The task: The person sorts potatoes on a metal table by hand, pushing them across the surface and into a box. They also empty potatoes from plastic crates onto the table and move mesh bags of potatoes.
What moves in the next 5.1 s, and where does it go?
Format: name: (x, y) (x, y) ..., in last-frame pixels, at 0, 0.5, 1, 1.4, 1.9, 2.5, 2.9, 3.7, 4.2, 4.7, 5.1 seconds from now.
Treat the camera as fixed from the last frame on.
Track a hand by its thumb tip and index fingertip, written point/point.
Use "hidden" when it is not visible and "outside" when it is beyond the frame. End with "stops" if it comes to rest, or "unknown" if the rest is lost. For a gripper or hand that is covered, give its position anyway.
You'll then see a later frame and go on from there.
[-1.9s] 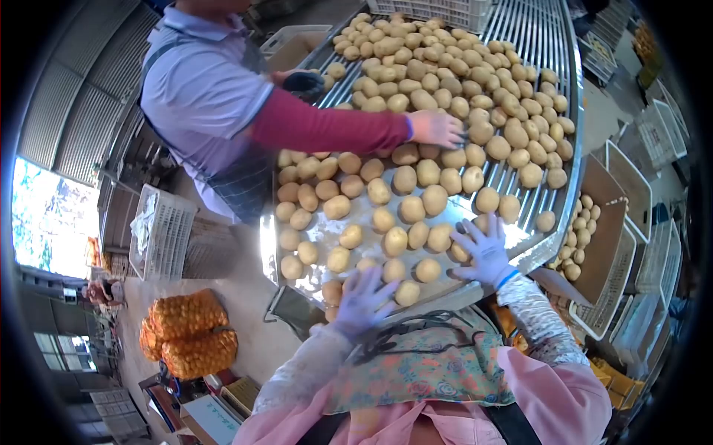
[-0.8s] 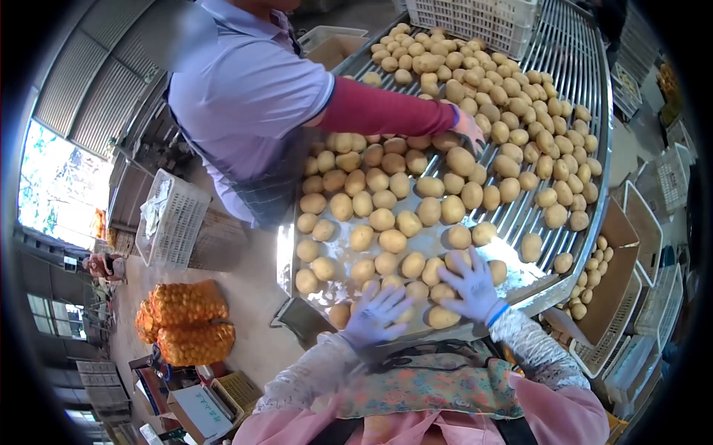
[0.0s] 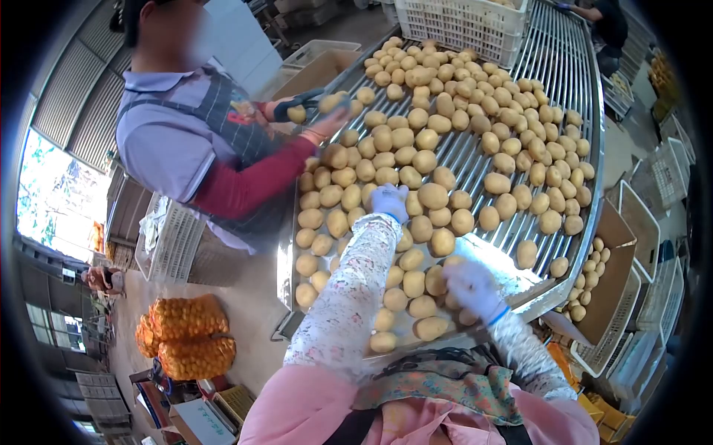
handful of potatoes: hidden hidden (503, 306) (498, 307) (511, 319) hidden hidden hidden hidden hidden hidden
yellow potato: hidden hidden hidden hidden hidden hidden (466, 260) (456, 229) hidden hidden hidden
left hand: (404, 216)/(402, 190) (398, 248)/(395, 229) (466, 304)/(467, 278) (437, 230)/(435, 215) (482, 324)/(488, 293) (420, 312)/(414, 284) (369, 311)/(349, 290) (408, 322)/(407, 295) (431, 306)/(420, 274) (399, 309)/(386, 285) (369, 267)/(347, 246)
right hand: (447, 291)/(443, 278) (445, 241)/(450, 217) (534, 298)/(506, 295) (529, 296)/(497, 291) (542, 309)/(511, 299) (511, 287)/(520, 263) (402, 335)/(387, 317) (460, 245)/(464, 213) (532, 327)/(540, 298) (417, 320)/(408, 297) (556, 197)/(566, 182)

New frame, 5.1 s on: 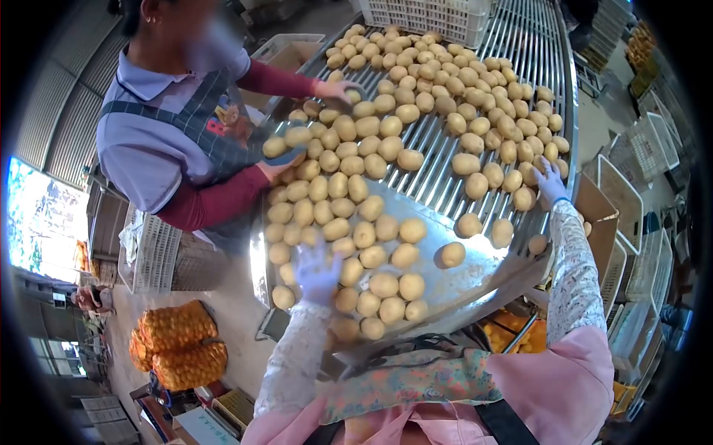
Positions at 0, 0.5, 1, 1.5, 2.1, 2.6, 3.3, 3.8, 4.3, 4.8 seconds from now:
yellow potato: hidden hidden hidden hidden hidden (490, 178) (653, 263) hidden hidden hidden
left hand: (342, 257)/(318, 238) (411, 309)/(414, 277) (332, 219)/(309, 203) (415, 244)/(399, 216) (331, 292)/(318, 272) (369, 250)/(352, 230) (370, 277)/(346, 255) (359, 311)/(346, 285) (359, 326)/(343, 298) (350, 275)/(334, 249)
right hand: (530, 174)/(540, 158) (452, 255)/(453, 220) (487, 130)/(501, 114) (433, 204)/(434, 174) (387, 307)/(377, 284) (484, 198)/(489, 173) (641, 271)/(657, 263) (538, 333)/(541, 313) (428, 310)/(413, 277) (415, 278)/(402, 270)

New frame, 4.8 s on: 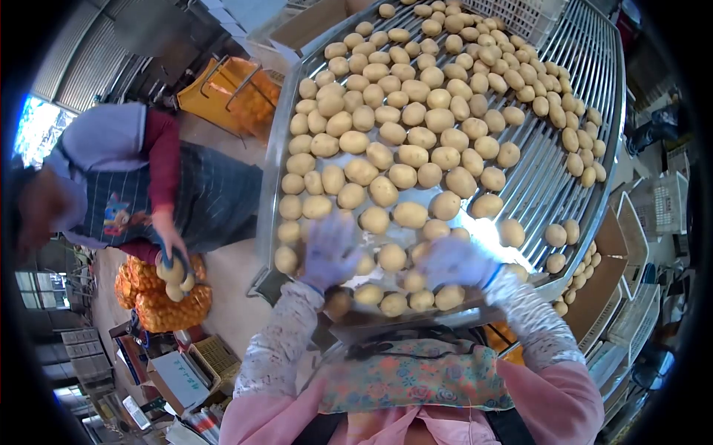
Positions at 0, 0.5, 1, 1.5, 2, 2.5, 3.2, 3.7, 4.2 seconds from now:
left hand: (363, 250)/(352, 219) (429, 259)/(421, 221) (322, 284)/(304, 259) (362, 278)/(352, 249) (392, 289)/(389, 256) (360, 234)/(349, 210) (363, 295)/(355, 262) (405, 278)/(404, 246) (333, 261)/(324, 242)
right hand: (433, 269)/(422, 259) (424, 205)/(422, 171) (384, 289)/(371, 264) (414, 152)/(408, 128) (468, 247)/(470, 218) (523, 326)/(535, 297) (380, 326)/(365, 314) (472, 243)/(488, 209) (352, 315)/(341, 291)

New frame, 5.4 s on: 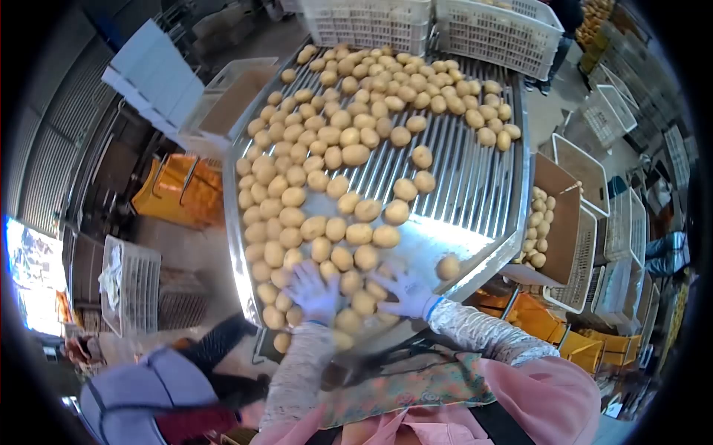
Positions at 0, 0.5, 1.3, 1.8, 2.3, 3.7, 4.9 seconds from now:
yellow potato: (487, 137) (494, 125) (581, 115) hidden hidden hidden hidden
left hand: (332, 278)/(308, 261) (385, 241)/(382, 226) (421, 213)/(422, 185) (425, 89)/(426, 82) (413, 63)/(401, 60) (346, 295)/(329, 276) (353, 317)/(341, 294)
right hand: (386, 291)/(388, 264) (483, 146)/(498, 127) (553, 135)/(564, 121) (497, 107)/(495, 102) (457, 61)/(447, 57) (398, 305)/(386, 297) (382, 334)/(365, 330)

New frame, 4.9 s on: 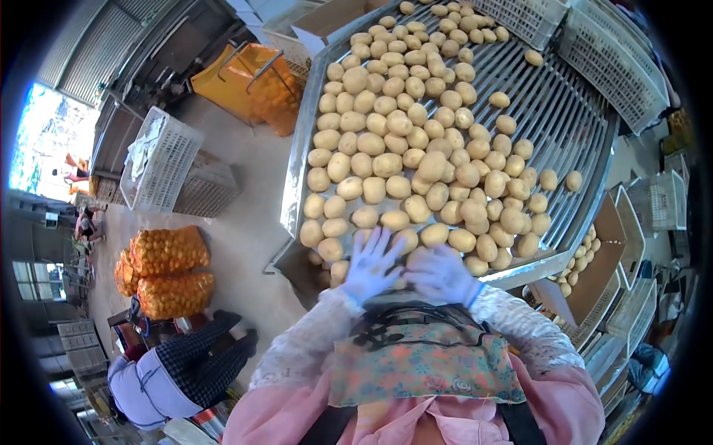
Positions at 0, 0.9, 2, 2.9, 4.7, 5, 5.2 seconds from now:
oval yellow potato: hidden hidden hidden hidden (500, 286) (530, 327) (535, 358)
left hand: (398, 262)/(398, 234) (406, 199)/(403, 175) (385, 254)/(381, 227) (402, 267)/(402, 241) (418, 285)/(435, 274) (500, 315)/(517, 290) (425, 286)/(441, 261)
right hand: (418, 292)/(405, 280) (432, 263)/(426, 250) (540, 276)/(532, 268) (450, 281)/(442, 270) (512, 279)/(494, 268) (517, 329)/(517, 311) (548, 352)/(542, 344)

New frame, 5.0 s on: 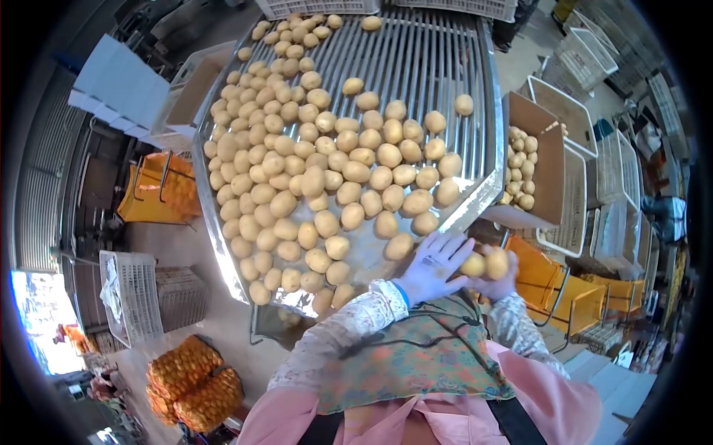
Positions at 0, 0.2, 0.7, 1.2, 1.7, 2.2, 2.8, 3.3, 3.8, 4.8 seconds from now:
oval yellow potato: (497, 263) (534, 280) hidden hidden hidden hidden hidden hidden hidden hidden
left hand: (450, 272)/(453, 241) (371, 285)/(370, 256) (354, 293)/(342, 266) (377, 278)/(360, 253) (333, 275)/(329, 262) (380, 276)/(359, 244) (344, 257)/(318, 242) (348, 289)/(330, 269) (334, 256)/(313, 237) (287, 261)/(271, 245)
right hand: (481, 273)/(474, 255) (543, 267)/(532, 264) (407, 243)/(395, 216) (349, 247)/(341, 227) (375, 236)/(374, 201) (403, 194)/(399, 173) (456, 186)/(456, 161) (349, 220)/(342, 207) (379, 251)/(358, 226) (326, 164)/(317, 145)

